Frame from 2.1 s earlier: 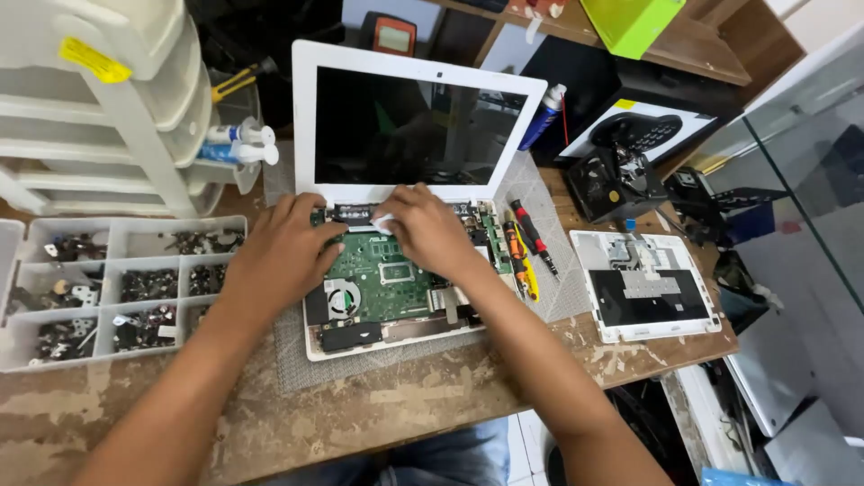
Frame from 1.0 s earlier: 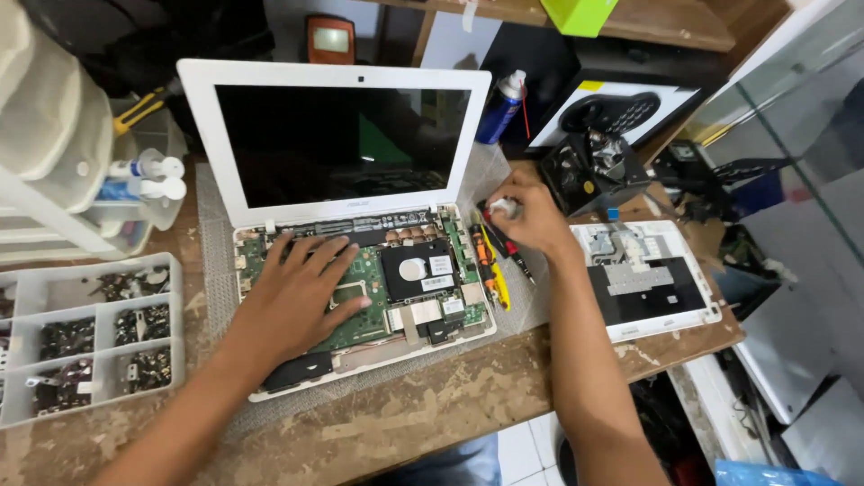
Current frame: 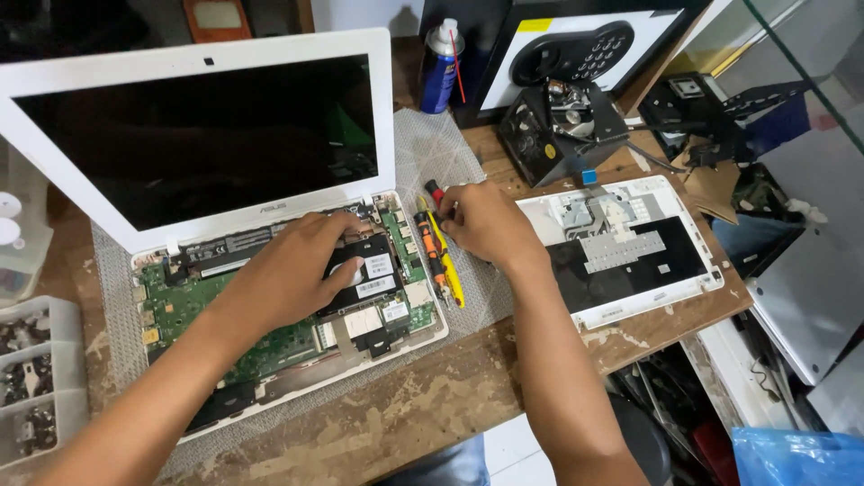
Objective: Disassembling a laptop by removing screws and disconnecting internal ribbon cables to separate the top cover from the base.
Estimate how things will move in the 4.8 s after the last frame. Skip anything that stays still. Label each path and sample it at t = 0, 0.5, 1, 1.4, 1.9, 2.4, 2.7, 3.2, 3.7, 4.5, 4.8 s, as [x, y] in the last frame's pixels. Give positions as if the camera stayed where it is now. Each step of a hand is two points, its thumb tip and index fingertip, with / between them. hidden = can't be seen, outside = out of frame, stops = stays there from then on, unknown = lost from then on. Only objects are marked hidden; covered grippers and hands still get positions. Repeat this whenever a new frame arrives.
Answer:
crumpled white tissue: hidden hidden hidden hidden hidden hidden hidden [454, 193] [447, 191] [328, 229] [234, 254]
red and black screwdriver: [440, 200] [443, 205] [441, 168] [442, 154] [431, 159] [433, 160] [445, 156] [479, 208] [468, 219] stops
left hand: [350, 265]/[354, 232] [315, 237]/[336, 217] [335, 231]/[351, 217] [334, 241]/[348, 230] [343, 246]/[365, 224] [327, 245]/[347, 230] [286, 259]/[307, 241] [316, 277]/[327, 242] [317, 276]/[324, 236] [181, 312]/[180, 268] [179, 308]/[161, 248]
right hand: [450, 229]/[446, 219] [448, 231]/[451, 212] [440, 189]/[441, 176] [439, 175]/[446, 156] [419, 176]/[468, 113] [417, 177]/[459, 119] [435, 170]/[476, 109] [468, 205]/[457, 184] [452, 200]/[443, 181] [339, 225]/[327, 229] [237, 248]/[225, 258]

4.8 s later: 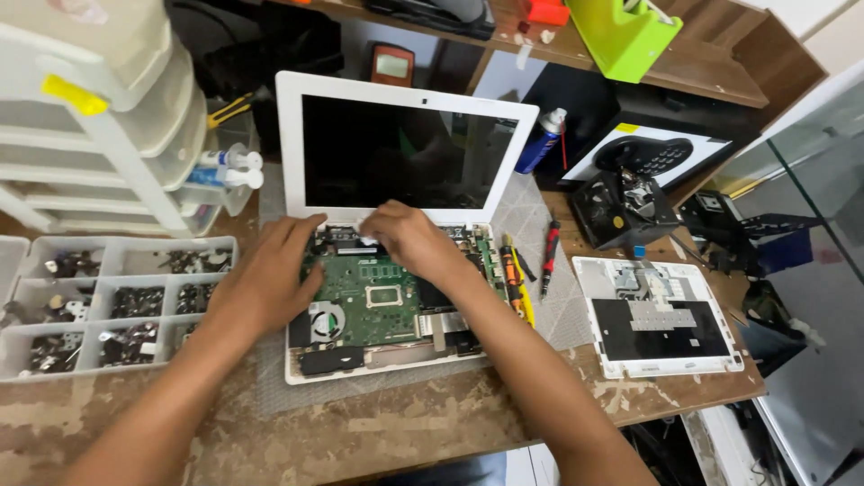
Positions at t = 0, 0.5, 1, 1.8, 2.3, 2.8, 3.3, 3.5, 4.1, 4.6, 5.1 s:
crumpled white tissue: [369, 238] [381, 238] [393, 238] [352, 245] [384, 240] [385, 238] [355, 245] [398, 243] [438, 231] [481, 224] [522, 227]
left hand: [320, 269]/[322, 218] [312, 262]/[314, 210] [319, 270]/[331, 238] [321, 262]/[320, 244] [308, 267]/[312, 251] [315, 271]/[318, 247] [314, 274]/[317, 245] [315, 274]/[320, 247] [322, 281]/[328, 257] [364, 310]/[366, 268] [388, 303]/[378, 260]
right hand: [373, 233]/[365, 238] [333, 231]/[321, 234] [397, 239]/[387, 242] [367, 250]/[342, 234] [391, 243]/[380, 236] [393, 242]/[382, 232] [366, 247]/[350, 244] [407, 244]/[396, 238] [441, 235]/[434, 220] [479, 231]/[477, 217] [523, 243]/[525, 238]

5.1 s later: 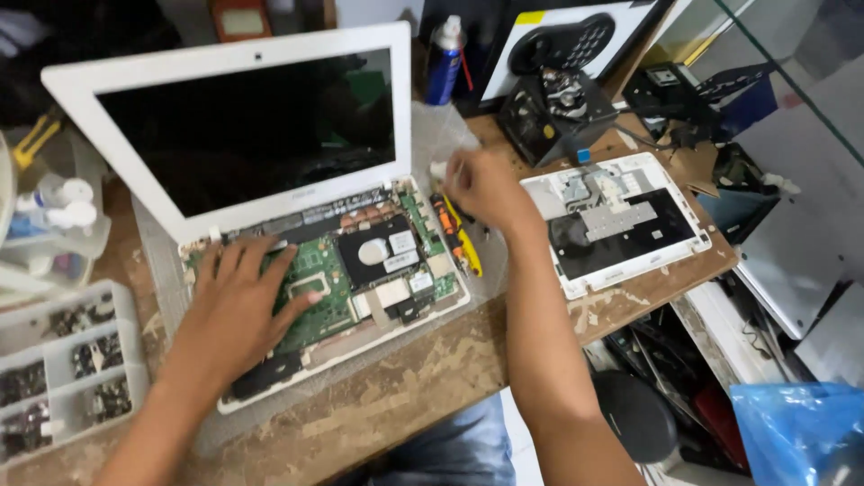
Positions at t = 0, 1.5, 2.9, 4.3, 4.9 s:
orange and black screwdriver: [445, 223] [375, 182] [337, 224] [354, 207] [352, 209]
left hand: [313, 297]/[292, 254] [325, 253]/[323, 225] [288, 254]/[290, 244] [278, 252]/[233, 237] [281, 253]/[244, 242]
right hand: [448, 188]/[450, 180] [389, 167]/[401, 117] [330, 240]/[354, 166] [344, 219]/[374, 149] [338, 226]/[361, 159]

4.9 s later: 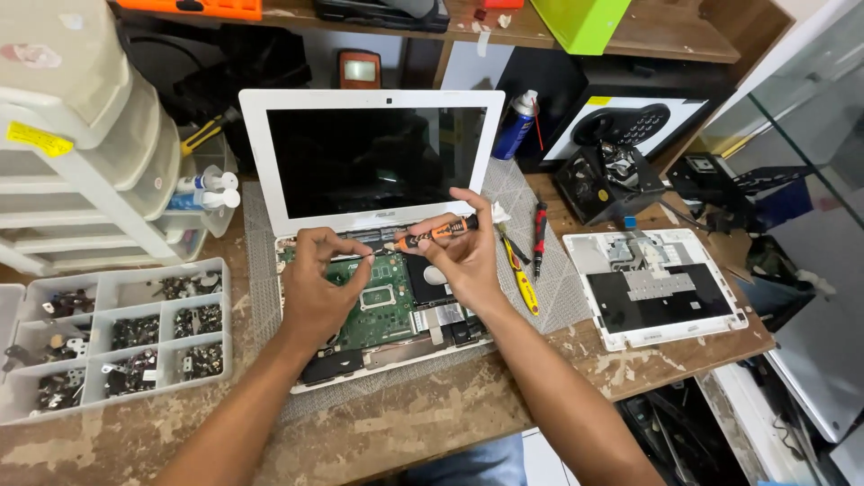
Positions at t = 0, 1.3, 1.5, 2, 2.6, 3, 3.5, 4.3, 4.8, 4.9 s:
orange and black screwdriver: [437, 232] [434, 228] [436, 228] [444, 221] [398, 218] [390, 218] [389, 217] [404, 209] [408, 206] [403, 201]
left hand: [368, 260]/[343, 244] [367, 257]/[348, 240] [375, 260]/[355, 236] [339, 261]/[355, 250] [341, 274]/[353, 270] [341, 273]/[351, 274] [338, 269]/[351, 267] [332, 283]/[352, 274] [336, 276]/[356, 265] [339, 275]/[354, 263]
right hand: [421, 245]/[453, 192] [424, 239]/[463, 185] [433, 234]/[469, 186] [433, 228]/[476, 183] [386, 229]/[418, 185] [380, 231]/[404, 187] [379, 231]/[403, 188] [391, 222]/[422, 178] [397, 213]/[426, 168] [395, 209]/[418, 164]

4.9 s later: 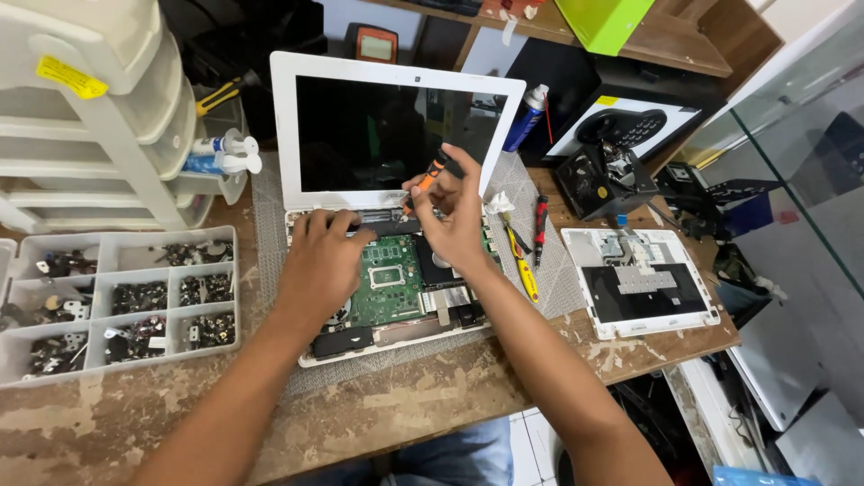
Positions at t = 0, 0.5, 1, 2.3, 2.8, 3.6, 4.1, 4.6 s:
orange and black screwdriver: [425, 182] [409, 194] [403, 198] [404, 202] [402, 206] stops
left hand: [350, 254]/[366, 242] [370, 249]/[365, 236] [373, 249]/[365, 234] [370, 250]/[365, 252] [372, 248]/[363, 245] [363, 241]/[359, 243] [367, 251]/[363, 259] [356, 247]/[359, 243]
right hand: [416, 190]/[444, 146] [406, 200]/[425, 159] [404, 205]/[421, 165] [401, 212]/[413, 176] [398, 213]/[412, 180] [390, 218]/[407, 182] [385, 217]/[404, 181] [395, 228]/[406, 189]

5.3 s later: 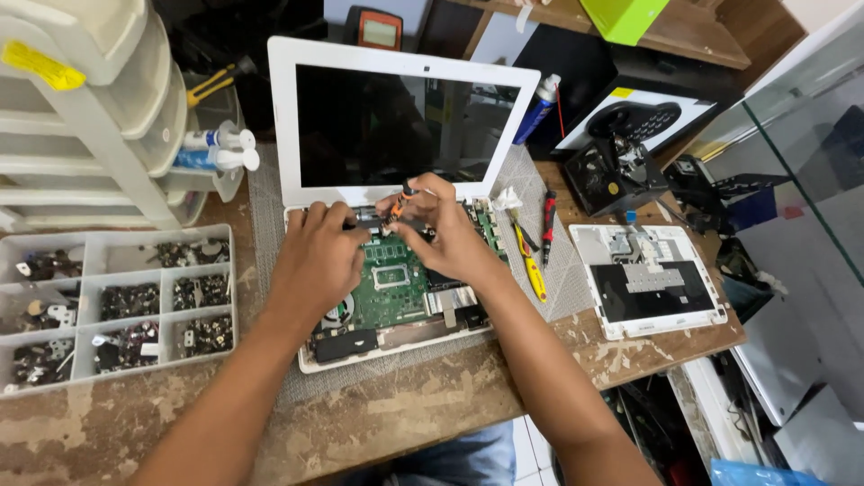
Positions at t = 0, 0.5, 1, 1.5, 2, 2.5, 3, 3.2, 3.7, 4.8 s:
orange and black screwdriver: [398, 205] [398, 205] [403, 206] [408, 200] [394, 210] [400, 207] [405, 209] [400, 211] [477, 168] [528, 205]
left hand: [352, 251]/[363, 247] [351, 252]/[363, 247] [353, 250]/[364, 245] [353, 250]/[363, 245] [350, 251]/[360, 249] [351, 250]/[362, 248] [352, 250]/[362, 249] [359, 245]/[365, 238] [365, 238]/[371, 222] [381, 245]/[383, 231]
right hand: [387, 222]/[405, 177] [392, 223]/[404, 183] [393, 223]/[417, 190] [386, 218]/[420, 182] [379, 228]/[397, 191] [383, 225]/[408, 188] [386, 228]/[411, 189] [381, 228]/[408, 192] [457, 192]/[501, 139] [526, 219]/[517, 187]

